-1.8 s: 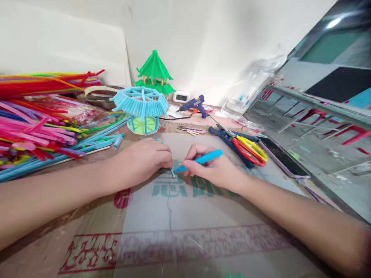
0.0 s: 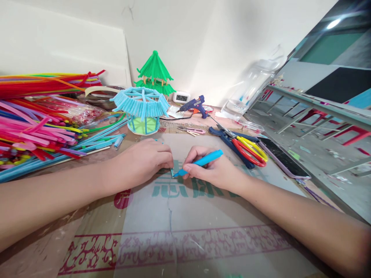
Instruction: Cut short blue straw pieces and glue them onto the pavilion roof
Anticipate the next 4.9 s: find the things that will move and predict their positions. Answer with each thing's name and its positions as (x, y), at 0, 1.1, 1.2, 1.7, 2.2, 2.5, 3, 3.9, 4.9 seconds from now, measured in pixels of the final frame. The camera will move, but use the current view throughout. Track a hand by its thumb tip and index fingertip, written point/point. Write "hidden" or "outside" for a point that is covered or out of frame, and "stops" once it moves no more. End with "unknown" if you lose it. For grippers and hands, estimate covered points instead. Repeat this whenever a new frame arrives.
blue marker pen: (199, 163) (198, 163) (198, 163) (197, 161) (197, 160) (196, 161) (196, 161) (196, 165) (208, 143)
left hand: (168, 161)/(169, 169) (168, 161)/(169, 170) (168, 161)/(169, 169) (169, 161)/(169, 169) (167, 162)/(167, 169) (166, 162)/(166, 170) (166, 162)/(166, 170) (166, 163)/(165, 171) (171, 171)/(168, 161)
right hand: (180, 172)/(187, 169) (180, 169)/(186, 168) (179, 170)/(187, 169) (178, 169)/(187, 167) (181, 167)/(182, 164) (182, 167)/(183, 166) (181, 166)/(183, 166) (181, 171)/(183, 171) (193, 139)/(196, 146)

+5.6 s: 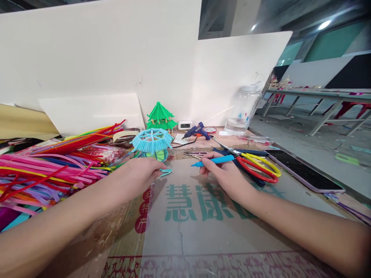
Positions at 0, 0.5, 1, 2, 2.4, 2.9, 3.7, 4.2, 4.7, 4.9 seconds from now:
blue marker pen: (213, 161) (226, 151) (225, 155) (205, 174) (204, 176) (203, 177) (202, 176) (202, 177) (202, 179) (202, 180)
left hand: (158, 170)/(165, 173) (197, 157)/(201, 159) unknown
right hand: (201, 156)/(204, 163) (214, 145)/(212, 154) (215, 148)/(212, 153) (193, 173)/(199, 176) (191, 178)/(198, 177) (192, 177)/(195, 177) (191, 177)/(195, 177) (191, 178)/(194, 178) (190, 183)/(195, 181) (190, 185)/(196, 184)

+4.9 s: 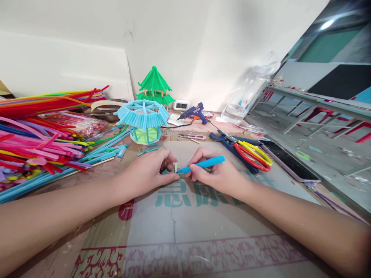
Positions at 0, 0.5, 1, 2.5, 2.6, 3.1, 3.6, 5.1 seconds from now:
short pale wooden stick: (176, 168) (173, 174) (175, 174) (173, 173) (174, 174) (174, 172) (173, 172) (176, 178)
left hand: (178, 176)/(172, 167) (176, 172)/(176, 170) (175, 175)/(176, 171) (176, 181)/(169, 171) (176, 181)/(169, 171) (175, 181)/(169, 171) (174, 174)/(172, 167) (172, 169)/(176, 171)

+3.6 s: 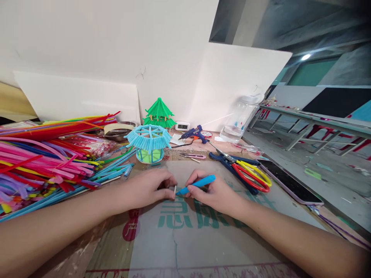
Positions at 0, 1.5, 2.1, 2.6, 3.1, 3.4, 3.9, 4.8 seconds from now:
short pale wooden stick: (174, 192) (177, 198) stops

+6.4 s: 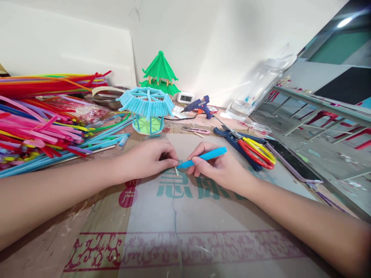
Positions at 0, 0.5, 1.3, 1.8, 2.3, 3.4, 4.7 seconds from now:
left hand: (177, 162)/(174, 164) (177, 162)/(174, 165) (177, 161)/(174, 164) (176, 161)/(174, 164) (180, 173)/(173, 160) (183, 175)/(178, 163) (183, 175)/(178, 163)

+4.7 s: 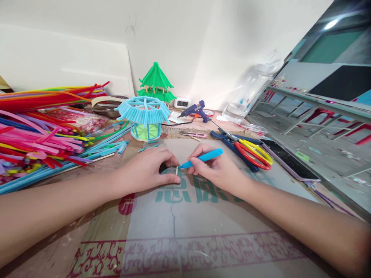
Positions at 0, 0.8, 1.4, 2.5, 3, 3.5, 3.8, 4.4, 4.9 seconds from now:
blue marker pen: (201, 159) (201, 163) (199, 162) (199, 169) (202, 165) (199, 167) stops
short pale wooden stick: (177, 171) (177, 170) (174, 175) stops
left hand: (181, 179)/(176, 167) (180, 178)/(175, 167) (176, 165)/(173, 169) (176, 168)/(171, 171) stops
right hand: (188, 160)/(192, 163) (188, 166)/(191, 168) (187, 165)/(190, 167) (185, 173)/(186, 173) (189, 166)/(186, 169) (183, 172)/(189, 171) (183, 176)/(189, 174) stops

